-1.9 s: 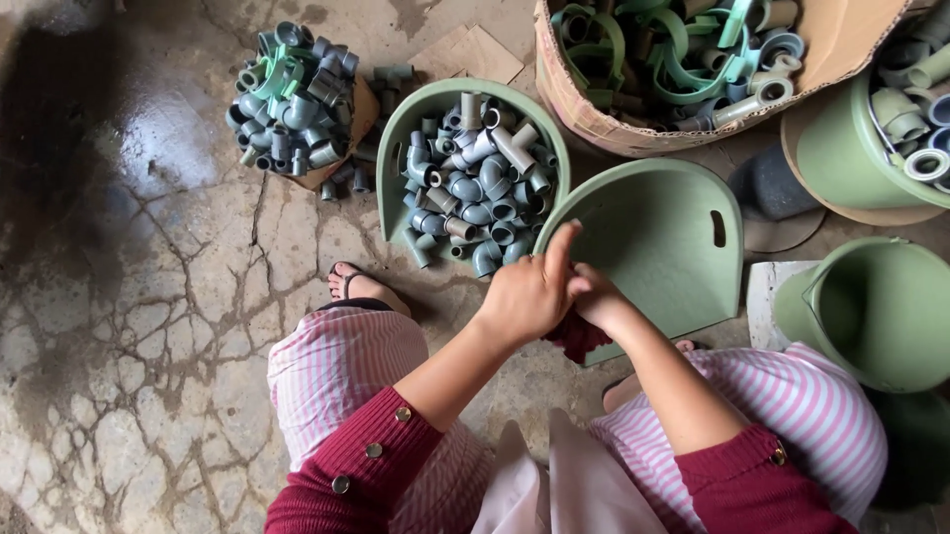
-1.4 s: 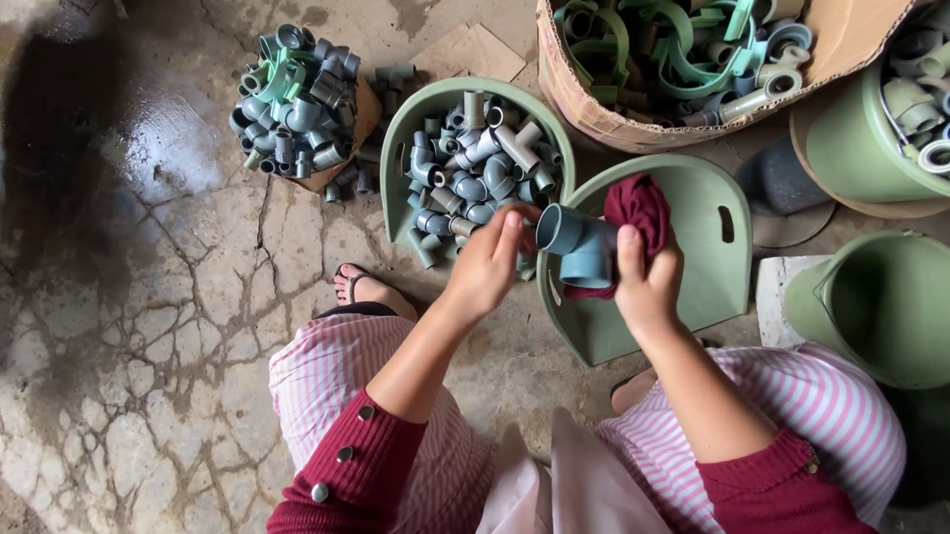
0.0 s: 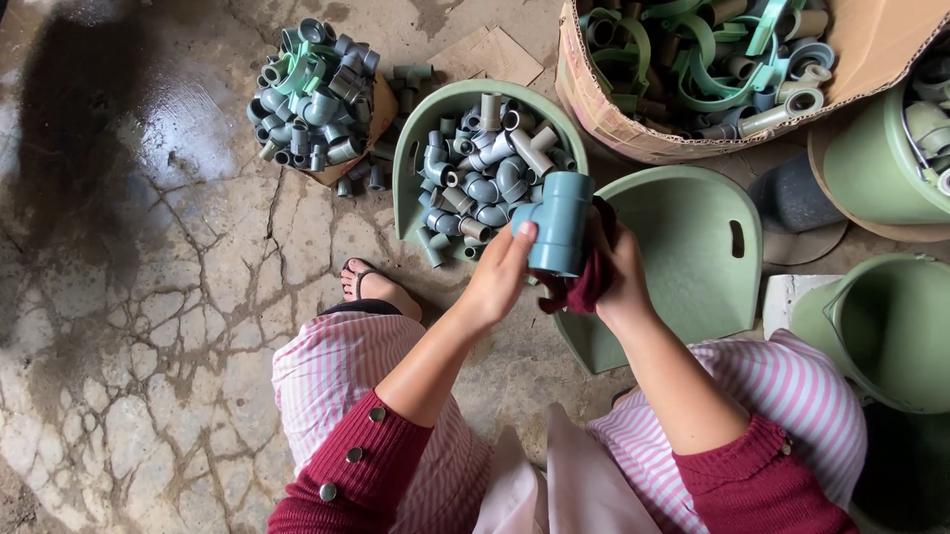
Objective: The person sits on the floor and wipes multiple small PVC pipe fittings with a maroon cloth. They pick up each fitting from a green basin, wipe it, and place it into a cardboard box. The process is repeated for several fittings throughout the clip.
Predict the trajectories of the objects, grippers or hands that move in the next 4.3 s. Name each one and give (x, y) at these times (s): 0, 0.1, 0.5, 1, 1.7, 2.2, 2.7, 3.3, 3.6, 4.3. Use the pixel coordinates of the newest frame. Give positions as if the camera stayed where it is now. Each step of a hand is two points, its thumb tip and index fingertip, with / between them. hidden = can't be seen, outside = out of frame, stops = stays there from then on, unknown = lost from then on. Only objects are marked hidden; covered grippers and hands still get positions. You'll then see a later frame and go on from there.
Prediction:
maroon cloth: (585, 274) (586, 280) (570, 243) (633, 224) (638, 233) (556, 266) (536, 285) (633, 200) (715, 175) (682, 259)
blue PVC tee fitting: (557, 224) (555, 224) (547, 210) (585, 259) (601, 266) (492, 215) (467, 121) (452, 125) stops
left hand: (531, 232)/(541, 223) (524, 228)/(542, 229) (548, 233)/(531, 206) (599, 262)/(579, 223) (619, 290)/(598, 239) (483, 185)/(476, 197) (443, 111)/(437, 121) (505, 90)/(495, 72) (755, 39)/(774, 25) (807, 57)/(817, 44)
right hand: (587, 208)/(570, 227) (587, 213)/(572, 227) (555, 267)/(554, 254) (623, 234)/(617, 224) (643, 236)/(630, 267) (559, 279)/(581, 290) (537, 291)/(560, 293) (661, 220)/(650, 201) (746, 204)/(719, 182) (702, 272)/(694, 272)

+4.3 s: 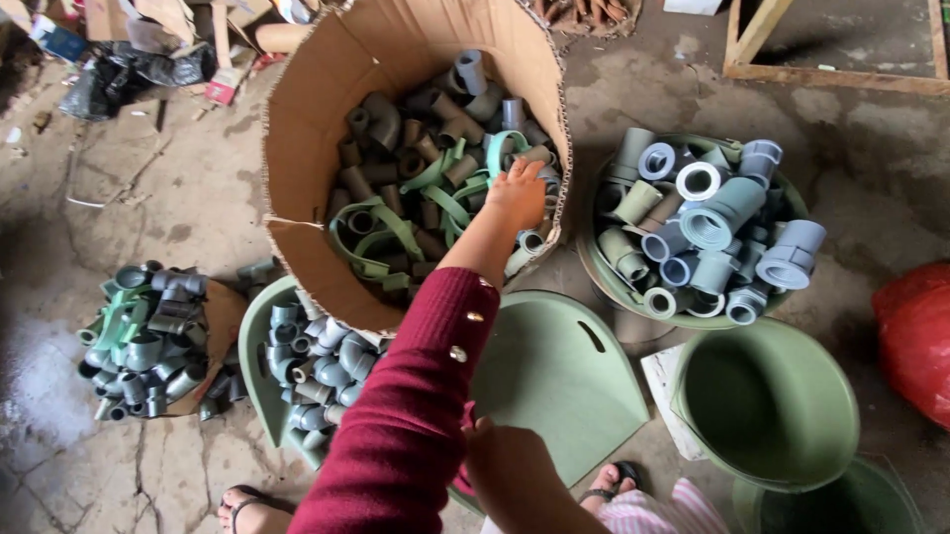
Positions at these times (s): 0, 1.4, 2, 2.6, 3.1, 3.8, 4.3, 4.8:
maroon cloth: (466, 452) (394, 494) outside (352, 489) outside (344, 516) outside outside
blue-grey PVC elbow fitting: (543, 181) (316, 459) (321, 516) (341, 531) (337, 527) (332, 521) outside outside
left hand: (531, 199)/(541, 180) (213, 488)/(290, 472) outside outside/(292, 513) outside/(270, 483) outside/(296, 515) outside/(277, 531) (224, 527)/outside
right hand: (490, 460)/(483, 462) (413, 531)/(422, 487) outside (328, 468)/(354, 444) outside/(264, 532) (316, 494)/(333, 488) outside outside

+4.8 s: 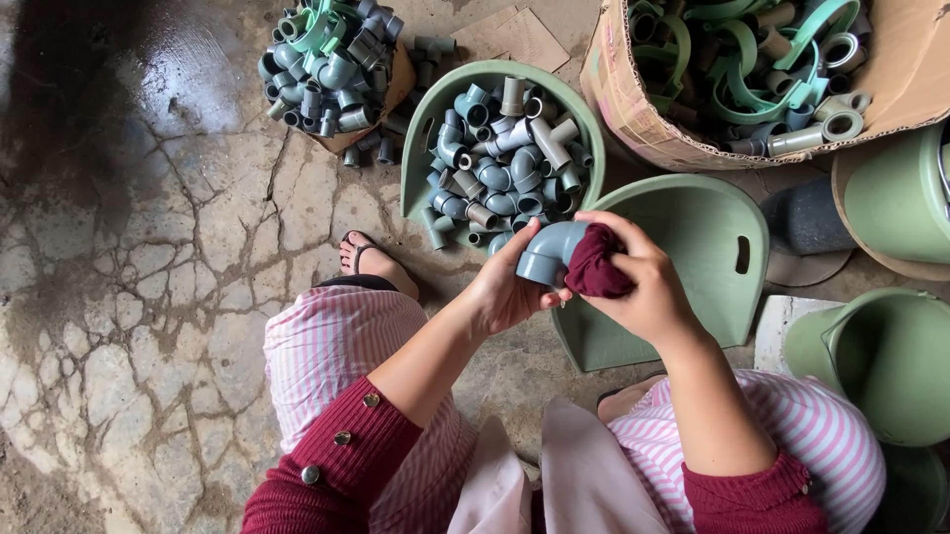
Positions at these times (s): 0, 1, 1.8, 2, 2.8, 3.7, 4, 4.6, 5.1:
maroon cloth: (595, 263) (618, 257) (645, 239) (661, 225) (656, 245) (619, 260) (624, 261) (660, 244) (659, 257)
blue-grey PVC elbow fitting: (551, 251) (573, 229) (607, 291) (575, 254) (605, 221) (571, 237) (576, 241) (607, 234) (612, 255)
left hand: (538, 217)/(573, 252) (557, 226)/(562, 198) (613, 347)/(628, 261) (553, 234)/(563, 223) (595, 255)/(581, 216) (561, 235)/(551, 197) (592, 282)/(573, 209) (590, 310)/(566, 208) (583, 288)/(594, 227)
right hand: (572, 285)/(586, 272) (582, 265)/(601, 230) (620, 229)/(629, 251) (671, 209)/(663, 239) (636, 229)/(651, 205) (580, 276)/(599, 255) (597, 246)/(614, 219) (651, 220)/(648, 201) (649, 231)/(645, 231)

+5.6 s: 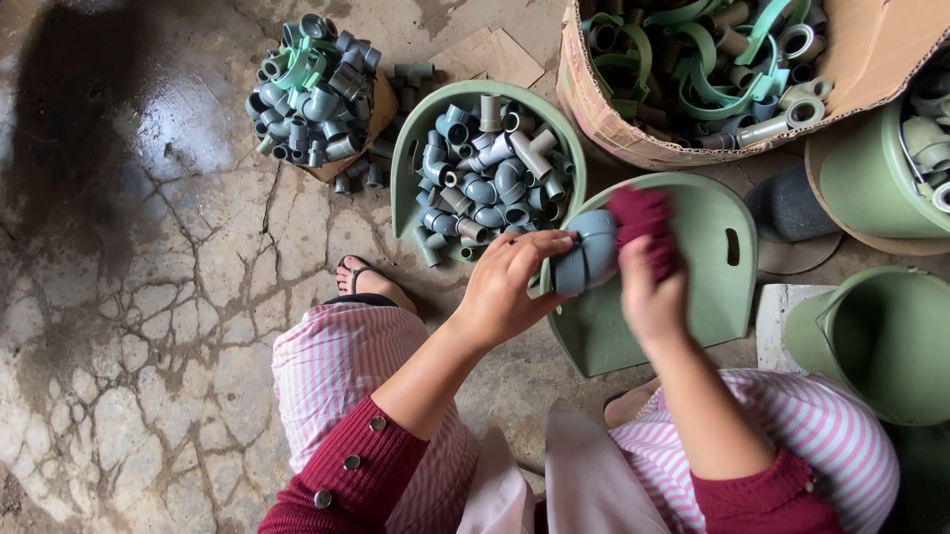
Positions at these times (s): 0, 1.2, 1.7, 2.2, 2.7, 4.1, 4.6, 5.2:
maroon cloth: (644, 225) (692, 235) (620, 278) (642, 236) (590, 258) (600, 273) (749, 260) (715, 274)
blue-grey PVC elbow fitting: (585, 249) (584, 262) (591, 278) (596, 253) (553, 265) (490, 213) hidden hidden
left hand: (574, 289)/(569, 243) (588, 294)/(561, 255) (579, 316)/(576, 260) (600, 289)/(584, 246) (537, 273)/(566, 291) (488, 197)/(458, 210) (779, 68)/(789, 43) (688, 85)/(678, 57)
right hand: (640, 237)/(626, 229) (762, 202)/(778, 168) (668, 234)/(631, 240) (649, 239)/(643, 238) (569, 252)/(596, 261) (597, 286)/(599, 267) (743, 282)/(734, 280) (720, 290)/(728, 272)

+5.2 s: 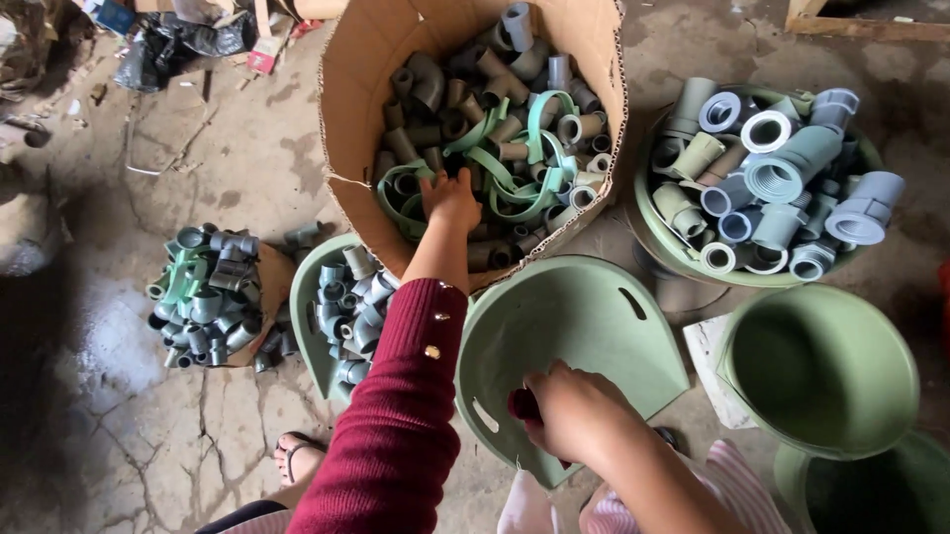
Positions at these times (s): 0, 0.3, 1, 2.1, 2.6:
maroon cloth: (524, 406) (519, 419) (461, 415) (390, 470) (429, 426)
small grey-green PVC coupling: (441, 188) (438, 182) (419, 364) (346, 462) (360, 466)
left hand: (481, 202)/(465, 180) (473, 216)/(466, 202) (421, 384)/(419, 346) (350, 466)/(351, 438) (365, 496)/(360, 432)
right hand: (529, 425)/(539, 397) (524, 441)/(535, 413) (443, 434)/(467, 361) (355, 479)/(380, 436) (405, 436)/(421, 404)

